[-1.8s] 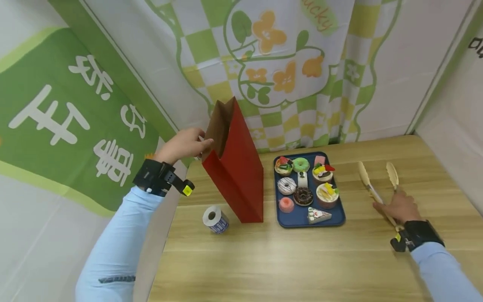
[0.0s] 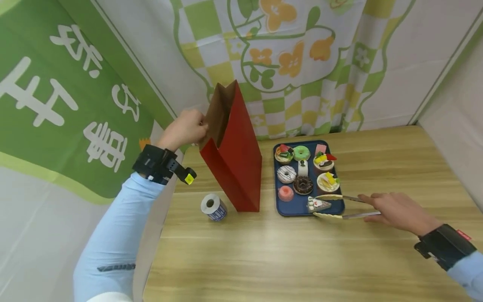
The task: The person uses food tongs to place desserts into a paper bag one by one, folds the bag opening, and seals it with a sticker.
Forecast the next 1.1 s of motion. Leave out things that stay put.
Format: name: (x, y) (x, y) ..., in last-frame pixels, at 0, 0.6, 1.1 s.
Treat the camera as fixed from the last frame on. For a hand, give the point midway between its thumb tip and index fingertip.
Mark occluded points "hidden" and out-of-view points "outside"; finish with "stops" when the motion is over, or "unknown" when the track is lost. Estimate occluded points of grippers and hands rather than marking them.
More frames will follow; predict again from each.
cream-tipped metal food tongs: (349, 207) (345, 194) (273, 86)
triangular cake slice: (318, 205) (303, 185) (229, 102)
right hand: (353, 208) (354, 193) (293, 91)

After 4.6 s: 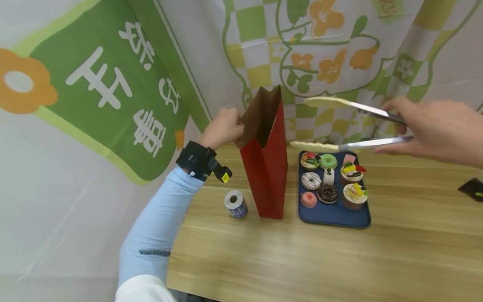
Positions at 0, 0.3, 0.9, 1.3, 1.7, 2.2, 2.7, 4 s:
cream-tipped metal food tongs: (356, 124) (351, 197) (340, 203) (335, 201) (335, 199) (342, 196) (365, 125) (273, 125)
small round pink dessert: (309, 200) (309, 200) (309, 200) (309, 200) (309, 200) (313, 194) (305, 119) hidden
left hand: (232, 131) (232, 130) (233, 130) (234, 130) (236, 130) (237, 129) (240, 129) (249, 127)
right hand: (370, 137) (359, 198) (342, 209) (337, 208) (338, 206) (346, 200) (378, 131) (276, 112)

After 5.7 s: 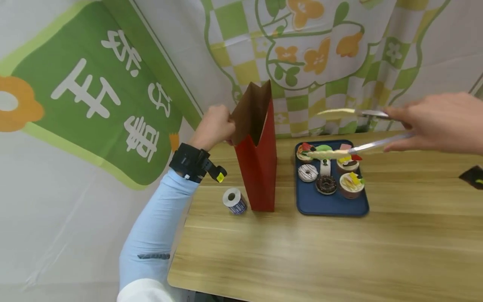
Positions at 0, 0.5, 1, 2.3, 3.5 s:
cream-tipped metal food tongs: (358, 131) (353, 187) (340, 182) (337, 176) (290, 94)
chocolate sprinkle donut: (326, 185) (326, 185) (326, 185) (309, 177) (252, 104)
right hand: (374, 134) (360, 192) (342, 184) (350, 176) (310, 91)

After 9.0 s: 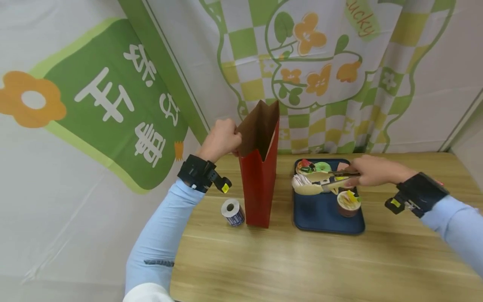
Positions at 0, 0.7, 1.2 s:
cream-tipped metal food tongs: (326, 182) (339, 107) (284, 116)
white striped donut: (301, 181) (293, 96) (256, 129)
right hand: (336, 182) (353, 113) (304, 108)

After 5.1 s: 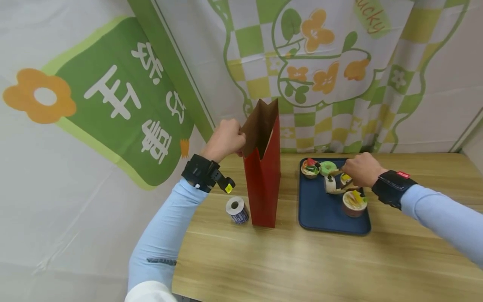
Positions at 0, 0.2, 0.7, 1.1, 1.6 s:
cream-tipped metal food tongs: (340, 182) (340, 179) (357, 130) (320, 99) (278, 117)
white roll cake: (330, 184) (327, 181) (317, 130) (276, 104) (264, 131)
right hand: (344, 177) (346, 176) (370, 131) (337, 100) (291, 106)

